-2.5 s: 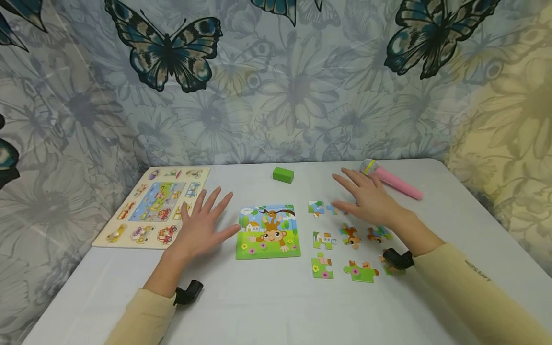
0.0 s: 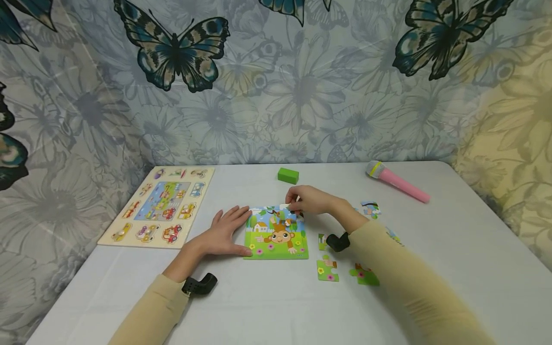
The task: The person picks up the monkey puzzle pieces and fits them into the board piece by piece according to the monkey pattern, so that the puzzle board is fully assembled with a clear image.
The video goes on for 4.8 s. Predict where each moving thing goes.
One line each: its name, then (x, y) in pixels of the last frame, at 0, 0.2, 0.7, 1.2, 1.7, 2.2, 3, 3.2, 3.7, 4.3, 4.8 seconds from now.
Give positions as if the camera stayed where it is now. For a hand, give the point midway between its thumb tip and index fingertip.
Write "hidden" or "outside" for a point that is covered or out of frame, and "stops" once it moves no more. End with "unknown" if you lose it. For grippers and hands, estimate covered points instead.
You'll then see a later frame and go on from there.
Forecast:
puzzle corner piece with cloud and treetop: (287, 213) (271, 214) (262, 215) stops
puzzle edge piece with branch and monkey tail: (344, 210) (344, 210) (344, 210) (344, 210) (344, 210) (344, 210) (344, 210) (344, 209) (343, 209) (332, 211) (295, 215)
right hand: (295, 208) (281, 210) (277, 217) (269, 218) (269, 216) (297, 202) (349, 202) (353, 207) (354, 210) (345, 207) (308, 210)

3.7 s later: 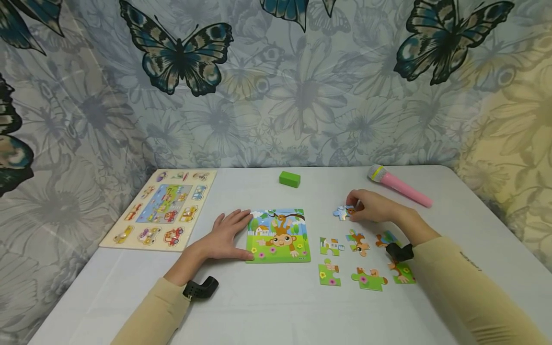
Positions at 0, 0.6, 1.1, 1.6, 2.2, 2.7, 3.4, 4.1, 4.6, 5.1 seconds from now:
puzzle edge piece with branch and monkey tail: (345, 212) (334, 214) (297, 218) (281, 217) stops
right hand: (356, 213) (347, 210) (310, 213) (291, 213) (289, 217) (287, 222) (286, 221) (308, 207) (347, 203) (375, 208)

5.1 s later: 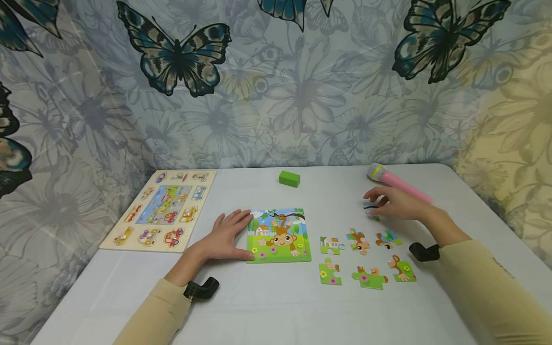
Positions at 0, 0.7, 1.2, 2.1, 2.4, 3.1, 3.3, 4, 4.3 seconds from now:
puzzle corner piece with branch and sky: (373, 211) (372, 210) (369, 209) (320, 213) (305, 213) (294, 215) stops
right hand: (375, 207) (380, 211) (380, 204) (329, 208) (315, 208) (302, 212) (302, 214) (300, 220) (298, 221)

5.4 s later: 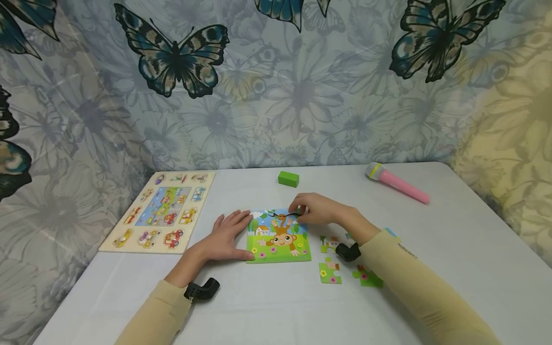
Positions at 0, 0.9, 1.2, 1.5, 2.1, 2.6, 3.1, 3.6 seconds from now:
right hand: (300, 219) (331, 237) (332, 244) (332, 246) (332, 246) (333, 242) (335, 236) (326, 234)

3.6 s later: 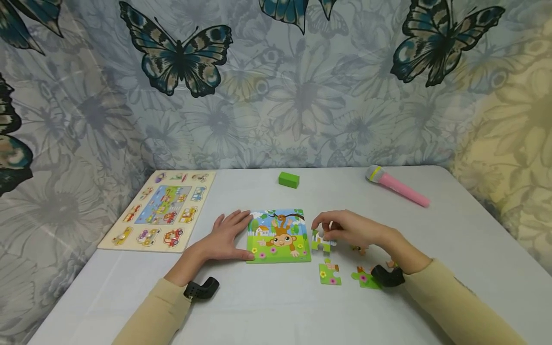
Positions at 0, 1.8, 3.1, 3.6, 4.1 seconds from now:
puzzle edge piece with white house: (323, 240) (265, 229) (260, 232) stops
right hand: (326, 235) (266, 228) (271, 236) (264, 238) (266, 238)

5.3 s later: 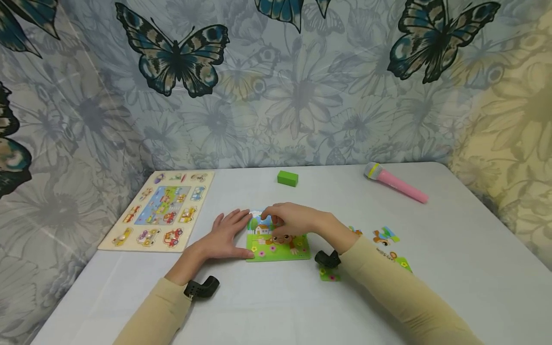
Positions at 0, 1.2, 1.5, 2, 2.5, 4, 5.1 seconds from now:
puzzle piece with monkey face: (354, 232) (354, 232) (354, 235) (354, 236) (354, 233) (303, 233) (280, 228)
right hand: (273, 229) (352, 232) (357, 237) (359, 238) (359, 236) (307, 219) (281, 228)

